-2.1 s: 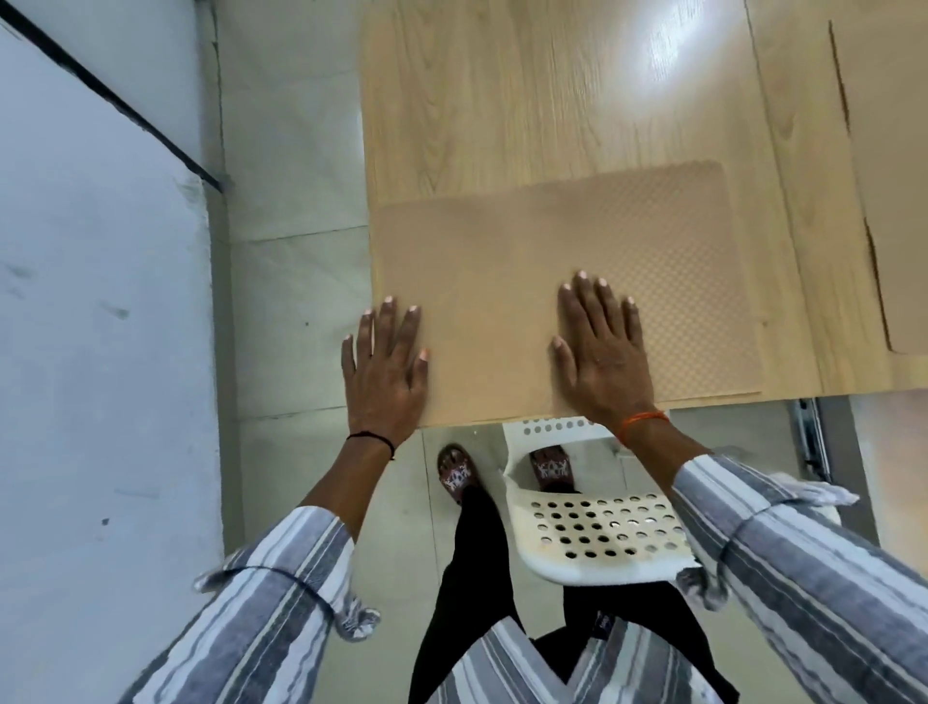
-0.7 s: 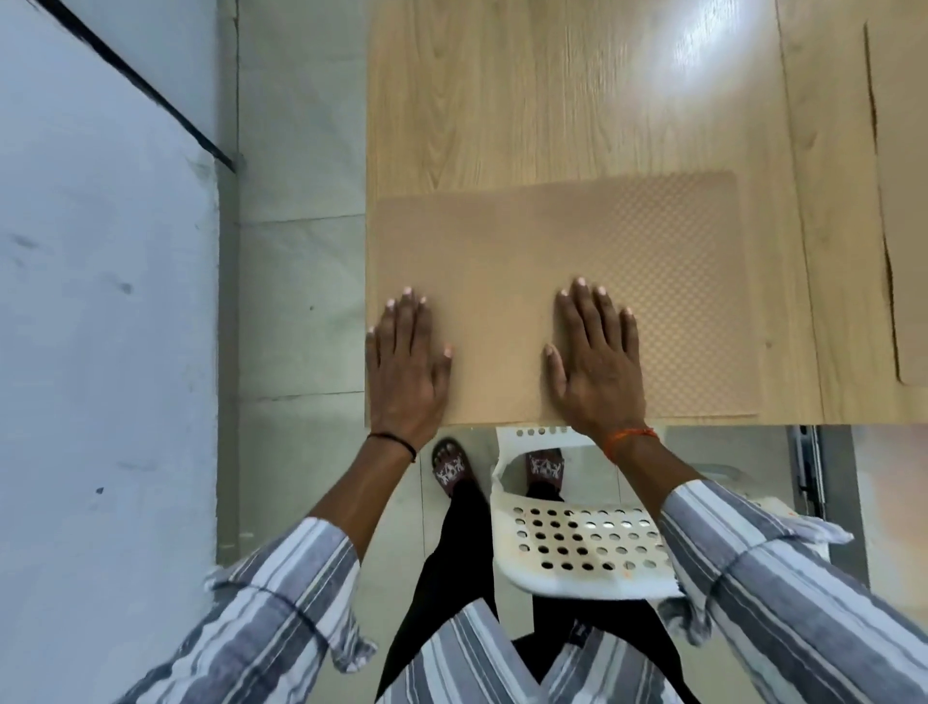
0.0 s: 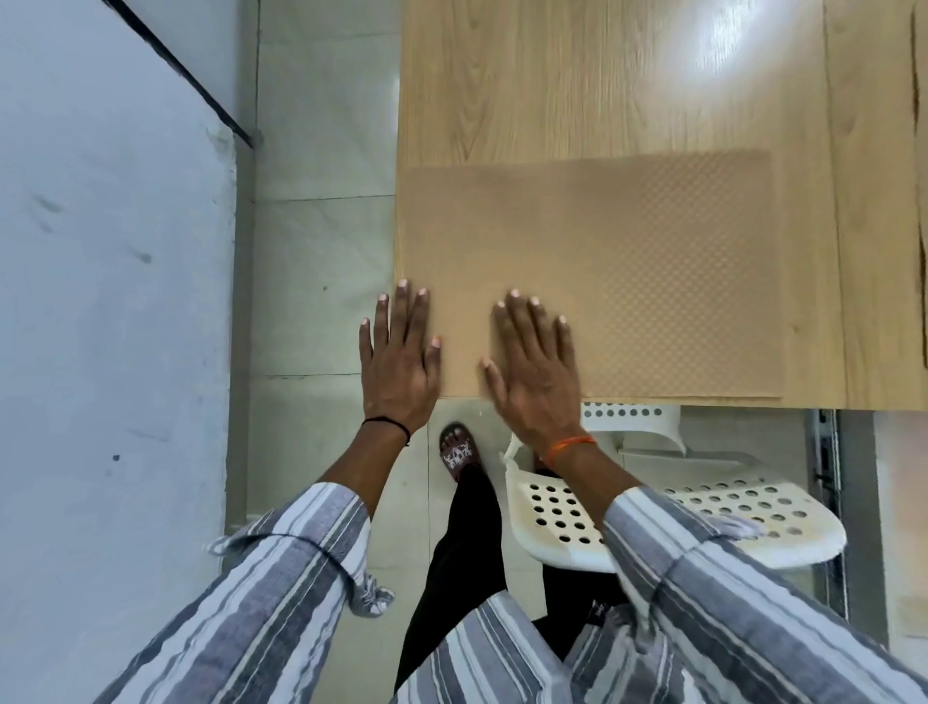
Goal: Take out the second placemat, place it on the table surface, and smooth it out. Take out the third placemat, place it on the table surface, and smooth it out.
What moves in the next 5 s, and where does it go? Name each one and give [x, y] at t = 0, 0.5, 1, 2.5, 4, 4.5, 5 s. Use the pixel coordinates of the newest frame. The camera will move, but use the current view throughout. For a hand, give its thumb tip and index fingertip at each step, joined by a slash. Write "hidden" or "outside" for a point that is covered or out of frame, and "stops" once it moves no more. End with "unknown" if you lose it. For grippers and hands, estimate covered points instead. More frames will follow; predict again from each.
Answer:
tan textured placemat: [924, 189] [924, 189] [924, 189] outside [392, 149] outside outside
left hand: [429, 339]/[416, 292] [475, 310]/[457, 282] [909, 253]/[902, 258] outside [267, 103]/[287, 77] outside outside
right hand: [493, 358]/[510, 306] [677, 324]/[690, 301] outside outside [636, 209]/[630, 161] [549, 69]/[536, 38] [575, 5]/[589, 2]

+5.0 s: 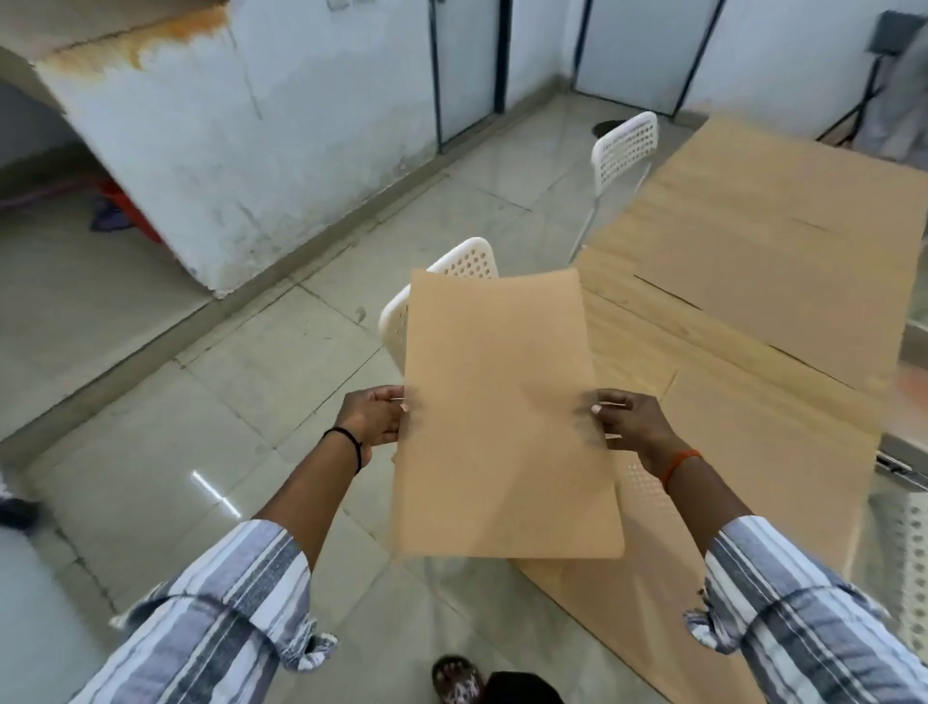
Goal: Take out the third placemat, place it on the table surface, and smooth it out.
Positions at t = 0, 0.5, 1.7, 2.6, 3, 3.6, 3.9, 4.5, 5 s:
tan textured placemat: [503, 414] [497, 404] [529, 403] [531, 407] [532, 402] [540, 387] stops
left hand: [408, 412]/[415, 396] [431, 365]/[446, 358] [470, 359]/[464, 360] [471, 366]/[460, 366] [513, 339]/[504, 340] [507, 351]/[541, 358] [501, 355]/[542, 361] [545, 378]/[576, 394] [542, 394]/[599, 440]
right hand: [594, 411]/[585, 401] [582, 430]/[590, 421] [518, 429]/[571, 424] [518, 434]/[572, 424] [518, 403]/[565, 407] [470, 372]/[502, 400] [470, 373]/[503, 404] [491, 406]/[512, 424] [572, 433]/[599, 456]

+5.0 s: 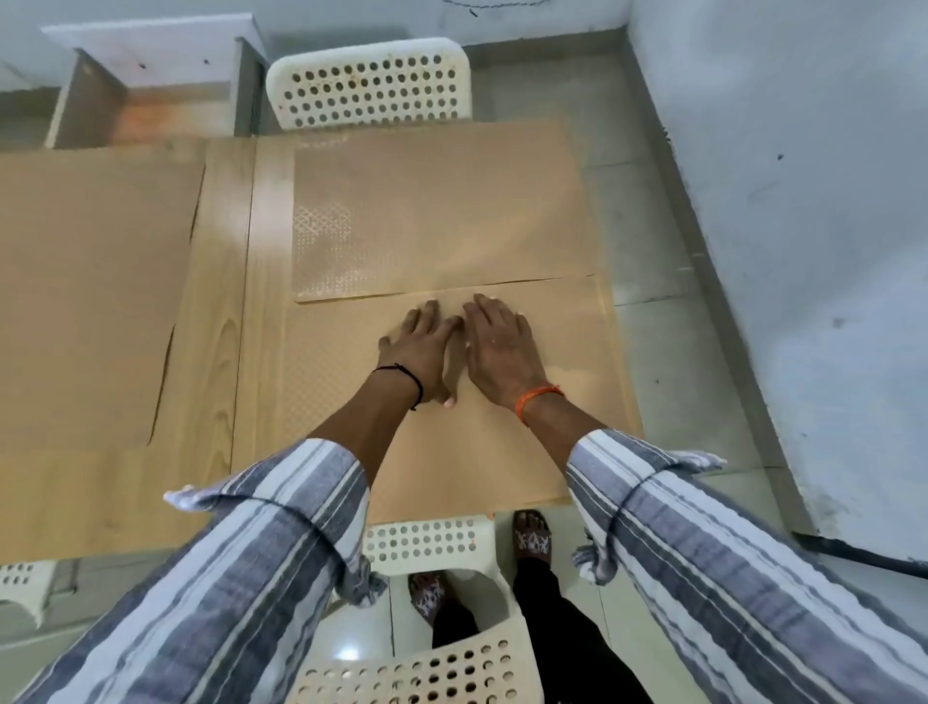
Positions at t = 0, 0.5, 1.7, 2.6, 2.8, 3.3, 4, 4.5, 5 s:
left hand: [446, 406]/[453, 318] [445, 405]/[458, 308] [551, 448]/[540, 402] [402, 448]/[390, 404] [348, 449]/[334, 405] [478, 341]/[483, 302] [324, 372]/[301, 334] [347, 440]/[328, 396] [364, 473]/[357, 423]
right hand: [474, 340]/[472, 305] [532, 345]/[549, 307] [592, 441]/[610, 397] [488, 440]/[492, 389] [489, 439]/[493, 389] [490, 439]/[494, 387] [491, 438]/[495, 386] [489, 438]/[493, 389] [404, 481]/[412, 430]

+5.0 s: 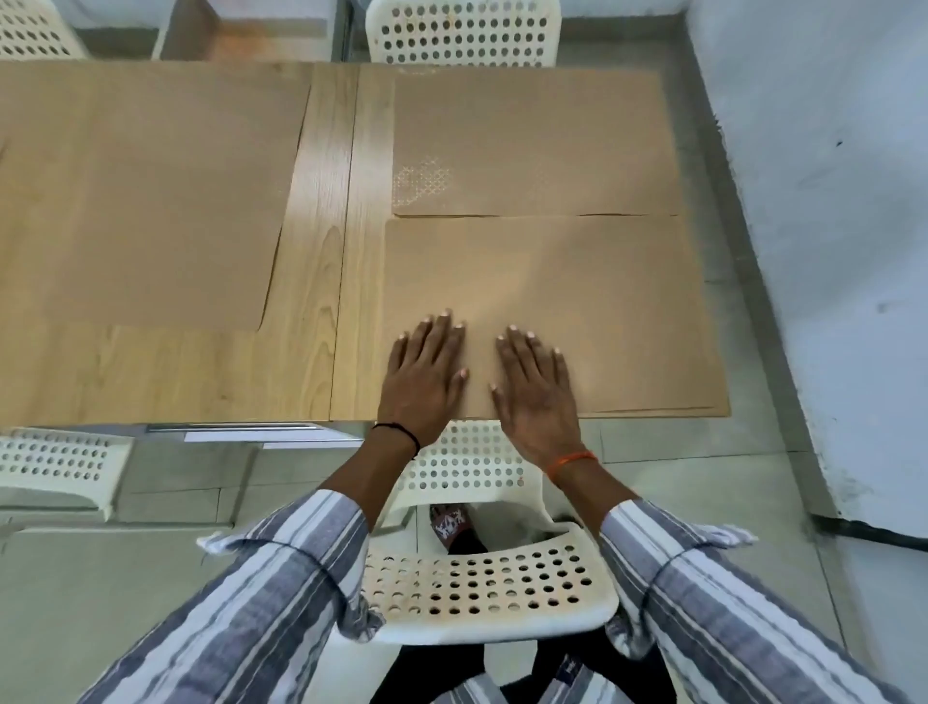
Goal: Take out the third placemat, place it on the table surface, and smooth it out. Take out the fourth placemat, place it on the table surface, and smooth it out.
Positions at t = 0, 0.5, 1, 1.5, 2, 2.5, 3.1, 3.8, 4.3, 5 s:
tan textured placemat: [181, 196] [181, 196] [181, 196] [181, 196] [191, 204] [162, 205] outside outside outside outside
left hand: [461, 372]/[455, 328] [426, 327]/[433, 321] [126, 340]/[164, 343] [65, 223]/[56, 211] [64, 192]/[65, 193] [22, 191]/[8, 186] outside outside outside outside
right hand: [498, 382]/[506, 338] [519, 347]/[513, 343] [274, 327]/[265, 315] [225, 244]/[273, 216] [248, 231]/[287, 225] [241, 218]/[242, 204] [44, 191]/[15, 186] outside outside outside

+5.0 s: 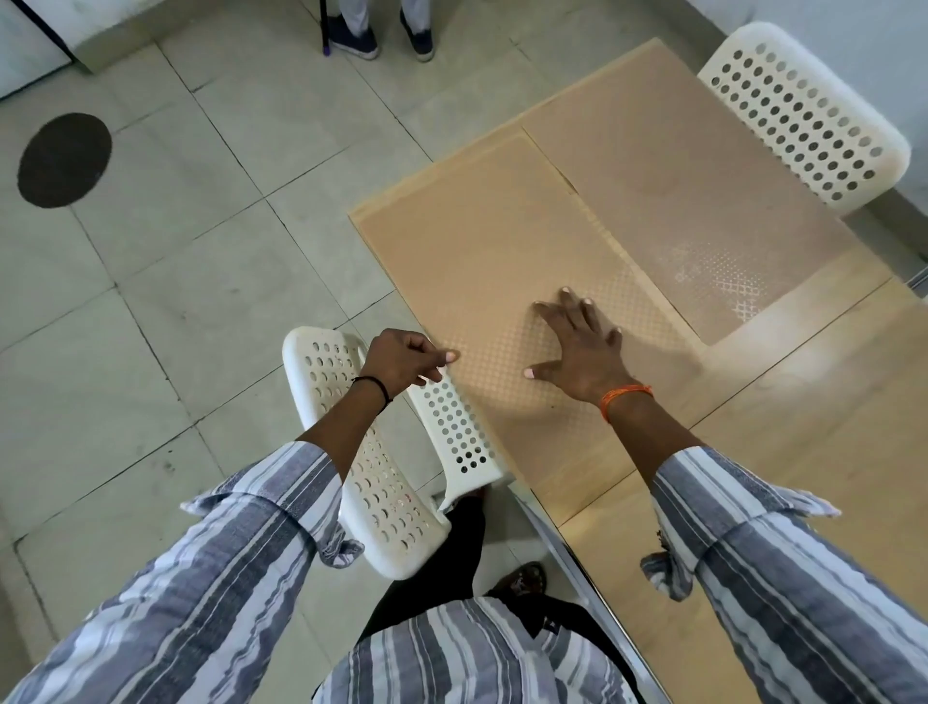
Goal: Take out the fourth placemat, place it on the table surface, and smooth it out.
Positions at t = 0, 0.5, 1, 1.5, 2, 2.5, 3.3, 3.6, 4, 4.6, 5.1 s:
left hand: [458, 354]/[439, 366] [460, 352]/[435, 365] [438, 318]/[420, 363] [442, 353]/[432, 374] [427, 290]/[427, 284] [468, 259]/[490, 216] [455, 242]/[476, 205] [459, 241]/[477, 205] [540, 237]/[566, 208] stops
right hand: [528, 370]/[538, 304] [530, 371]/[540, 303] [544, 371]/[554, 321] [515, 409]/[540, 359] [505, 377]/[554, 348] [516, 339]/[572, 339] [519, 338]/[574, 333] [525, 336]/[573, 337] [559, 256]/[591, 240] [600, 294]/[654, 294] [574, 358]/[629, 371]

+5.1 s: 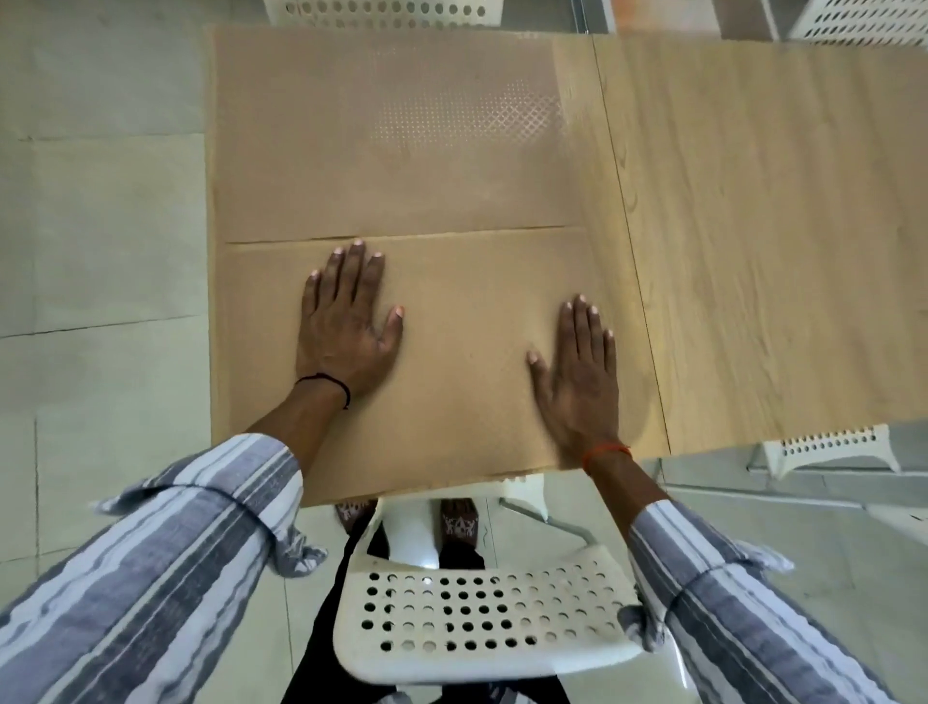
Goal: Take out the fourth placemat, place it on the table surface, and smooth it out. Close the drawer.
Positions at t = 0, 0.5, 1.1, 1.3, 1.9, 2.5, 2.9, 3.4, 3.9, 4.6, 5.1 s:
left hand: [391, 311]/[372, 257] [430, 335]/[406, 285] [390, 412]/[365, 362] [356, 416]/[327, 368] [266, 430]/[239, 382] [428, 302]/[420, 252] [321, 315]/[293, 268] [310, 297]/[299, 288] [233, 218]/[227, 192] unknown
right hand: [537, 351]/[575, 308] [552, 394]/[583, 349] [553, 395]/[581, 350] [537, 395]/[571, 347] [393, 413]/[411, 355] [443, 353]/[468, 305] [443, 353]/[468, 305] [474, 322]/[484, 297] [525, 257]/[539, 196] unknown

